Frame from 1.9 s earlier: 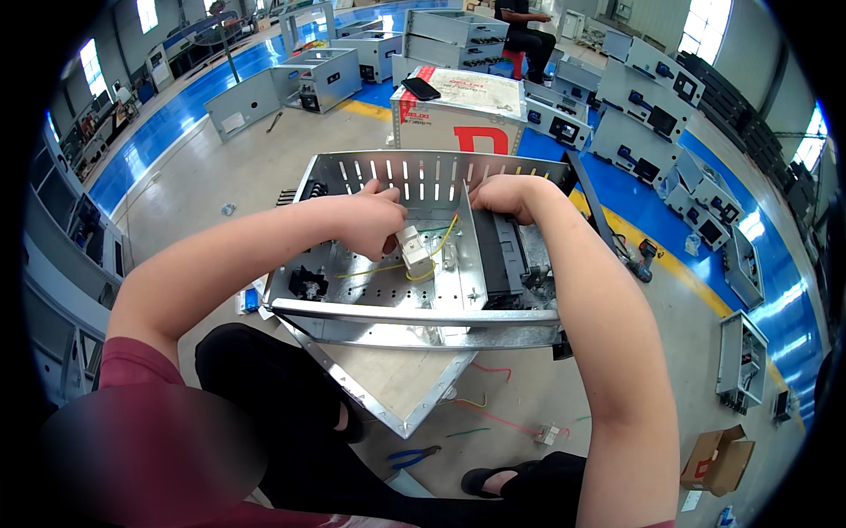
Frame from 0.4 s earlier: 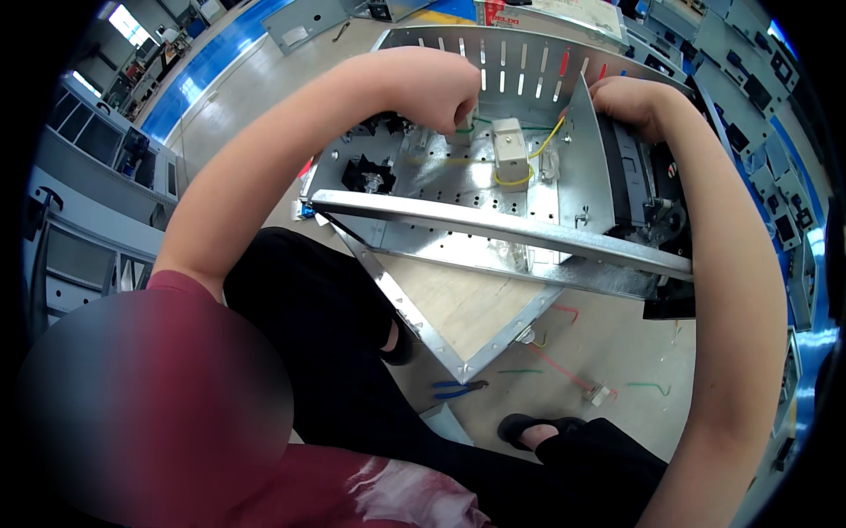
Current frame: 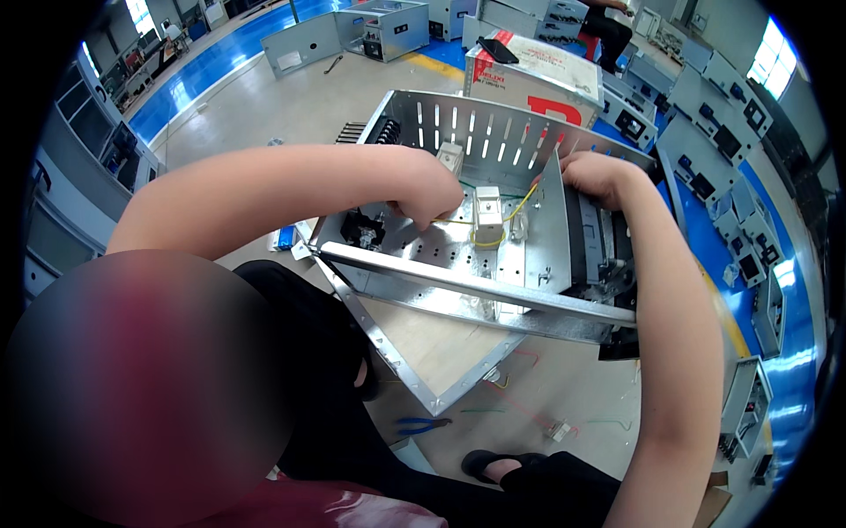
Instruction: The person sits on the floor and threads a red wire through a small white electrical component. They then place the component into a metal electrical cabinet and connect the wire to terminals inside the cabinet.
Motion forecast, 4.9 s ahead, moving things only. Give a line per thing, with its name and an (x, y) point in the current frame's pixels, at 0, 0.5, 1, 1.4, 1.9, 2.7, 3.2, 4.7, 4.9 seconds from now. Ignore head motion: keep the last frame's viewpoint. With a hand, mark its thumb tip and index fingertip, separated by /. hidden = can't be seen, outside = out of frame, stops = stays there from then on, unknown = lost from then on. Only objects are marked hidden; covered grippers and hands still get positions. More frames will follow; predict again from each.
yellow wire: (486, 244) (484, 236) (486, 233) (485, 230) (485, 225) (474, 225) (472, 228) (483, 230) (483, 230)
left hand: (415, 225)/(410, 217) (416, 206)/(420, 199) (413, 189)/(418, 190) (418, 186)/(425, 183) (419, 179)/(422, 179) (429, 191)/(479, 167) (422, 195)/(478, 171) outside outside
right hand: (555, 188)/(537, 187) (555, 186)/(545, 188) (545, 171)/(555, 180) (546, 176)/(551, 184) (545, 176)/(552, 182) (554, 175)/(546, 168) (551, 173)/(549, 178) (558, 187)/(557, 195) (574, 187)/(592, 194)

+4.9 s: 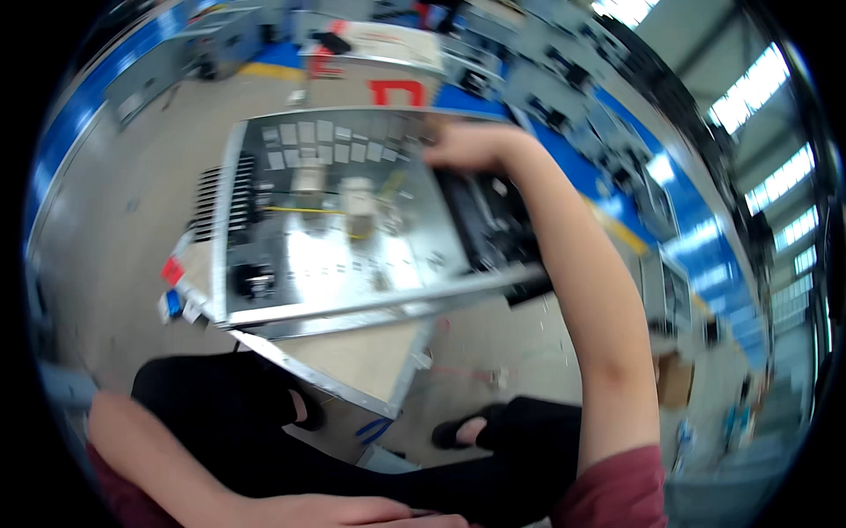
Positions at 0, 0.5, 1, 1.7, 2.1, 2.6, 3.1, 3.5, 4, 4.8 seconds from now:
white electrical component with red wire: (497, 379) (497, 379) (505, 377) (751, 354) (432, 54) (358, 127) (346, 142) (346, 141) (350, 133) (344, 130)
left hand: outside (419, 482)/(442, 471) (423, 488)/(446, 474) (515, 464)/(530, 411) (305, 38)/(334, 42) (194, 93)/(218, 102) (209, 106)/(225, 112) (192, 114)/(207, 118) (345, 235)/(329, 224) (337, 258)/(357, 209)
right hand: (427, 162)/(445, 162) (549, 337)/(549, 342) (495, 374)/(509, 377) (751, 341)/(749, 334) (427, 77)/(451, 90) (350, 131)/(398, 130) (347, 137)/(393, 149) (347, 137)/(388, 153) (339, 138)/(374, 147) (332, 138)/(357, 147)

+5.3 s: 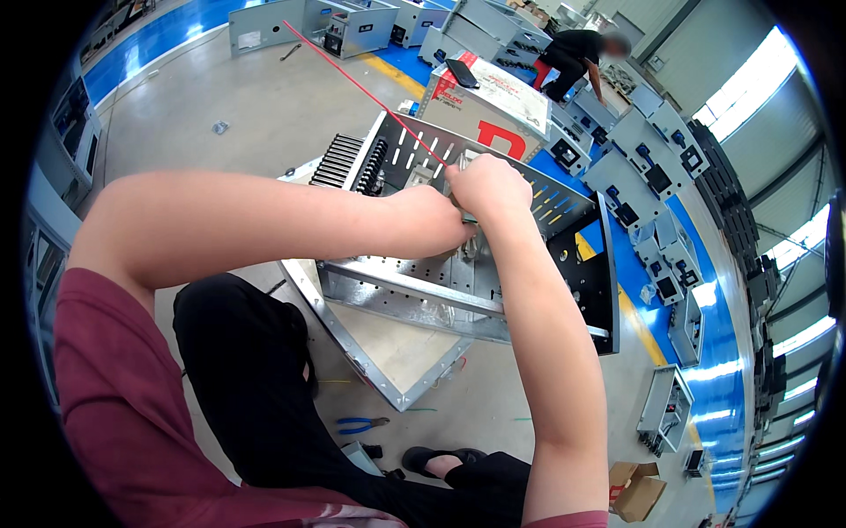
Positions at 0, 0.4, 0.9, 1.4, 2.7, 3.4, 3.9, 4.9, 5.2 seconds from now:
left hand: (438, 237)/(451, 230) (433, 236)/(404, 232) outside/(341, 501) outside/(339, 498) outside/(402, 481) (376, 522)/(400, 482) stops

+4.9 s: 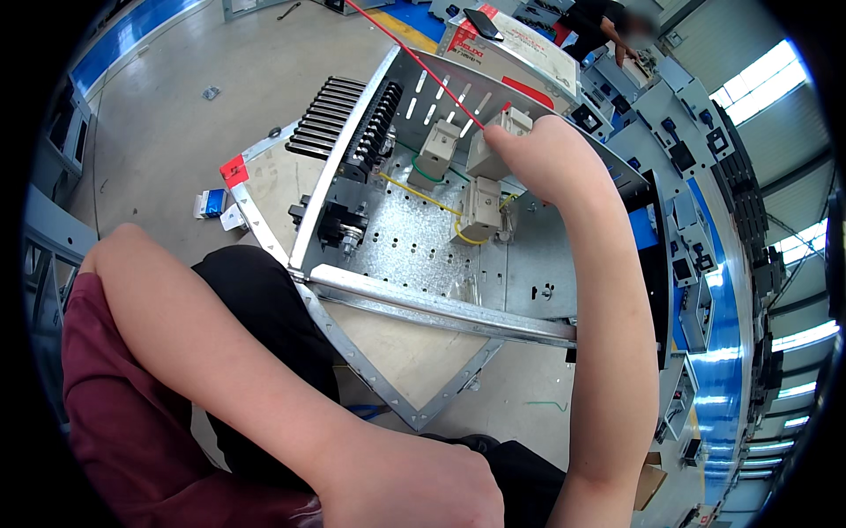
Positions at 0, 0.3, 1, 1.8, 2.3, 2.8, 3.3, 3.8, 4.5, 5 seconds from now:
right hand: (492, 136)/(521, 159) (492, 136)/(520, 158) (490, 132)/(514, 154) (511, 116)/(526, 132) (498, 117)/(519, 140) (501, 124)/(527, 147) stops

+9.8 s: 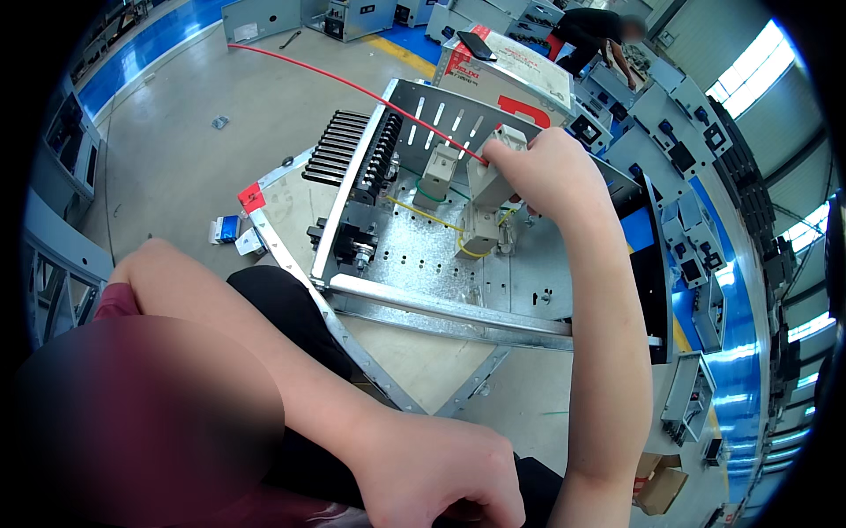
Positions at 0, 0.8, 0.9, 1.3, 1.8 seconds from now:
white electrical component with red wire: (496, 165) (499, 199) (498, 199) (509, 198) (502, 195)
right hand: (497, 151)/(521, 180) (494, 188)/(525, 216) (492, 185)/(525, 216) (506, 118)/(538, 175) (518, 100)/(537, 138)

